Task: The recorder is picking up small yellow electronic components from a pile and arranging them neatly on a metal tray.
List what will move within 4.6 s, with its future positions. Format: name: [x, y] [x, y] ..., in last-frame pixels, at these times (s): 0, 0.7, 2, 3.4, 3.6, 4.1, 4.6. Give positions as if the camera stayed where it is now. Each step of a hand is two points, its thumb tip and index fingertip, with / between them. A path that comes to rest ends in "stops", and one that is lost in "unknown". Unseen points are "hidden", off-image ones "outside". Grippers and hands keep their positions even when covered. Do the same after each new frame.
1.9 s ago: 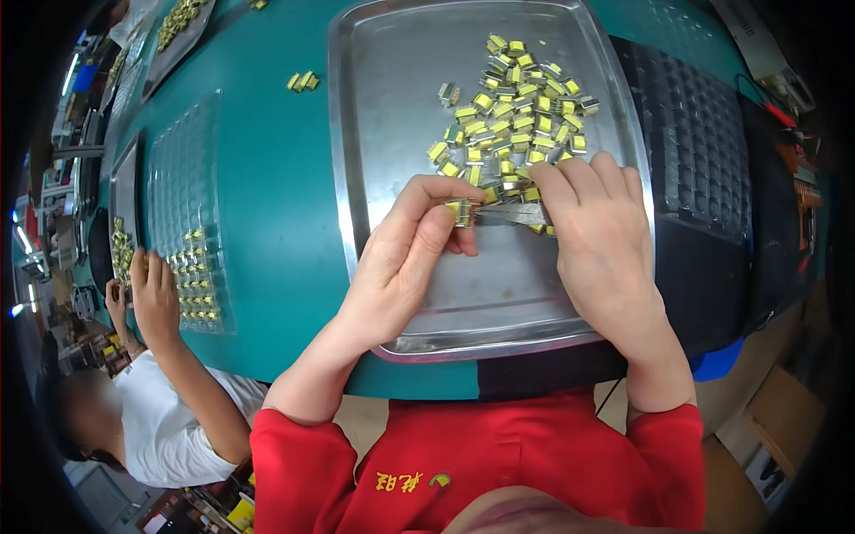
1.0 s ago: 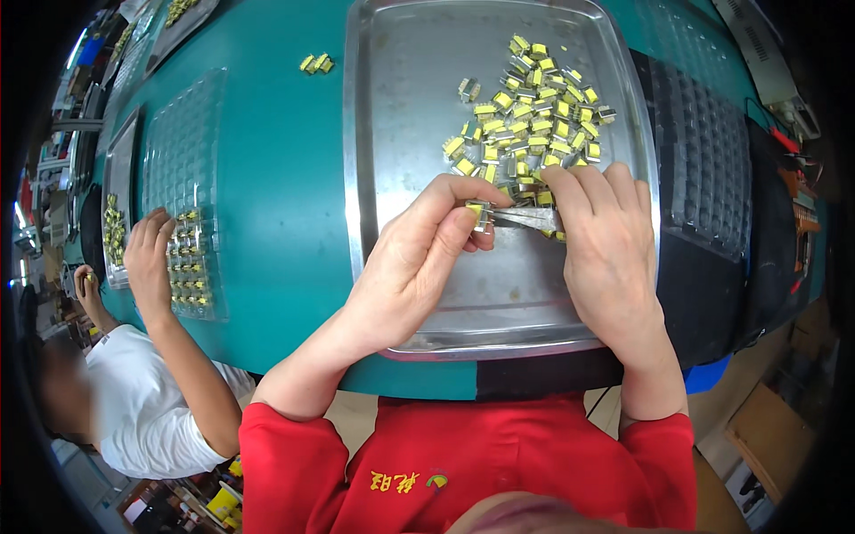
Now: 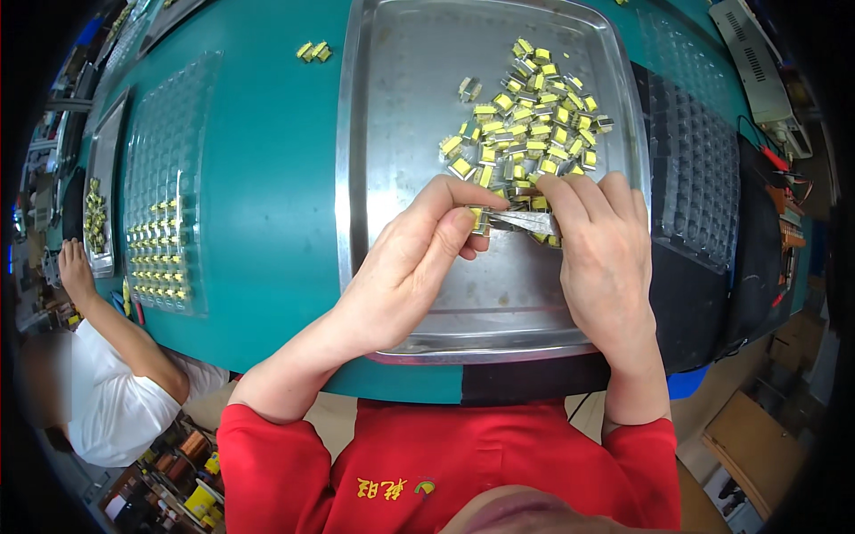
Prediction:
metal needle-nose pliers: [536, 223] [545, 221] [535, 228] [527, 238] [543, 232] [576, 204] [553, 206]
right hand: [563, 221]/[549, 184] [582, 216]/[557, 175] [575, 222]/[554, 178] [553, 231]/[546, 187] [576, 227]/[556, 186] [608, 203]/[584, 172] [589, 207]/[566, 173]

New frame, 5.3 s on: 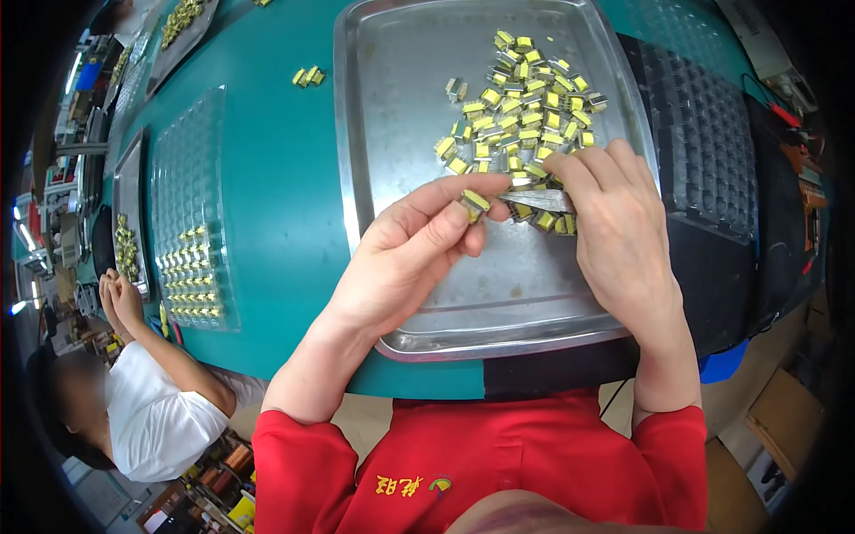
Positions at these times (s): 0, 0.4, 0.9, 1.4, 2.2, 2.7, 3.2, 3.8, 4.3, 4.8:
metal needle-nose pliers: [549, 200] [535, 208] [540, 209] [538, 215] [543, 211] [539, 216] [537, 216] [536, 215] [544, 214] [534, 219]
left hand: [459, 193]/[495, 176] [460, 203]/[491, 196] [461, 207]/[491, 199] [466, 211]/[493, 200] [457, 206]/[484, 193] [463, 203]/[489, 199] stops
right hand: [582, 196]/[557, 164] [566, 202]/[554, 167] [579, 199]/[550, 165] [573, 202]/[544, 170] [578, 197]/[546, 165] [581, 202]/[545, 163] [580, 203]/[549, 160] [570, 202]/[540, 161] [584, 202]/[547, 158] [567, 205]/[537, 167]

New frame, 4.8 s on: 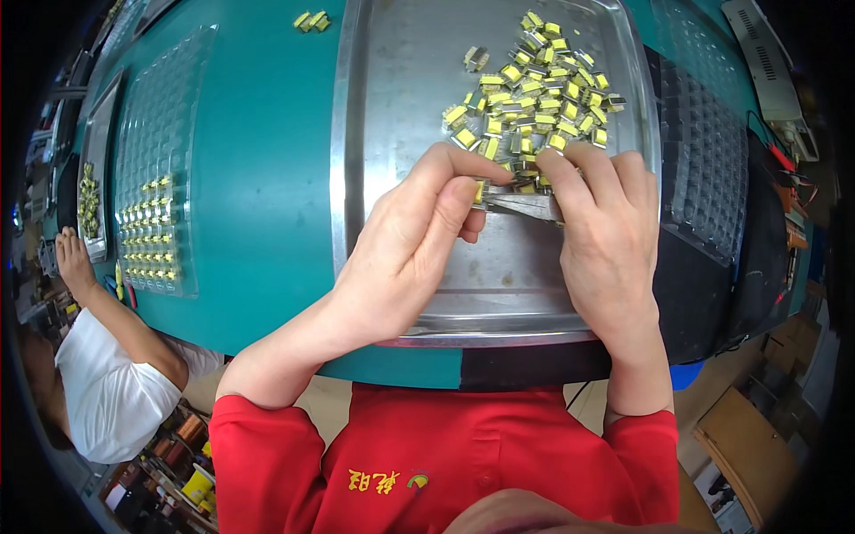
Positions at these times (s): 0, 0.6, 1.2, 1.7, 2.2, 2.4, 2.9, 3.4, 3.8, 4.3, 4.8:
metal needle-nose pliers: [536, 207] [575, 180] [557, 191] [546, 196] [540, 199] [545, 198] [549, 192] [547, 195] [547, 198] [586, 179] [576, 168]
small yellow transformer component: [478, 194] [491, 183] [498, 185] [499, 189] [490, 193] [491, 196] [487, 192] [491, 197] [494, 199] [507, 201] [503, 200]
left hand: [471, 175]/[496, 179] [492, 185]/[494, 153] [487, 189]/[495, 159] [484, 186]/[504, 165] [478, 193]/[497, 172] [479, 194]/[496, 173] [475, 188]/[495, 169] [480, 197]/[501, 177] [483, 206]/[499, 180] [503, 215]/[507, 173] [495, 209]/[494, 165]
right hand: [572, 198]/[549, 154] [615, 177]/[587, 136] [589, 183]/[570, 148] [578, 184]/[561, 148] [568, 186]/[553, 151] [568, 182]/[555, 151] [578, 177]/[565, 143] [575, 180]/[561, 143] [567, 179]/[556, 144] [611, 163]/[590, 128] [601, 158]/[589, 133]

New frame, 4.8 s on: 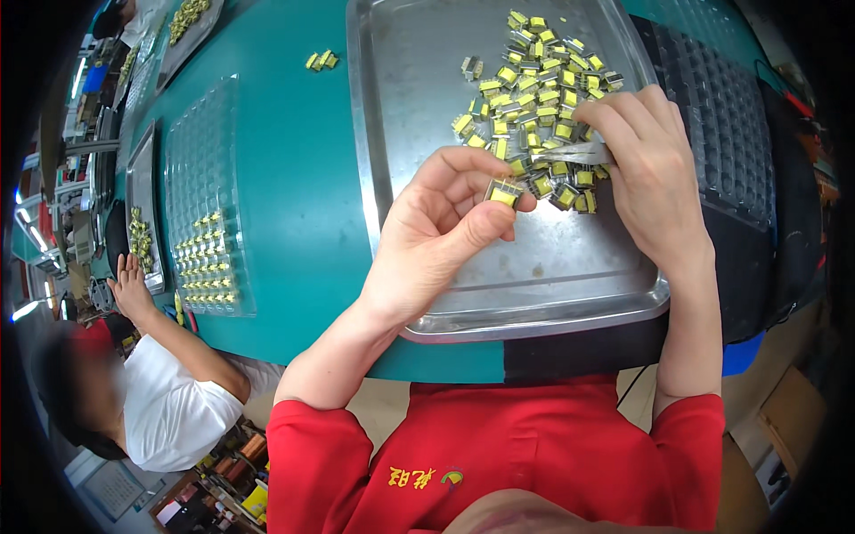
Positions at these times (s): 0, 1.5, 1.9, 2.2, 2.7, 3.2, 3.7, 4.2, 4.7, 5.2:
metal needle-nose pliers: [586, 154] [588, 111] [594, 109] [581, 138] [567, 178] [559, 183] [559, 187] [561, 186] stops
small yellow transformer component: [504, 194] [324, 47] [324, 47] [324, 47] [324, 47] [324, 47] [324, 47] [324, 47] [324, 47] hidden
small yellow transformer component: [472, 68] [472, 68] [446, 70] [468, 153] [480, 185] [495, 191] [498, 196] stops
left hand: [506, 203]/[504, 164] [433, 71]/[448, 33] [445, 86]/[451, 65] [478, 162]/[475, 125] [505, 209]/[485, 156] [505, 212]/[507, 169] [505, 213]/[519, 175] [497, 208]/[510, 174] [499, 207]/[511, 172] [507, 211]/[522, 175]
right hand: [608, 139]/[591, 117] [622, 118]/[602, 94] [634, 118]/[606, 95] [623, 139]/[595, 111] [597, 167]/[572, 136] [584, 178]/[569, 140] [580, 176]/[564, 142] [587, 173]/[560, 142] [594, 170]/[562, 136] [581, 175]/[558, 144]

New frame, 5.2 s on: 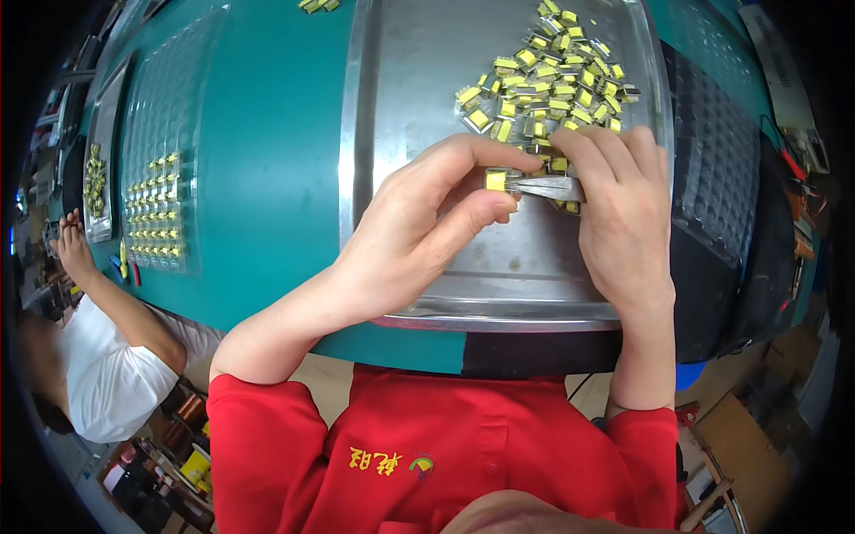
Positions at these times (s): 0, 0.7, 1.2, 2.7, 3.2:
right hand: [579, 175]/[563, 139] [578, 174]/[566, 139] [596, 171]/[572, 133] [600, 166]/[581, 128] [599, 168]/[581, 130]

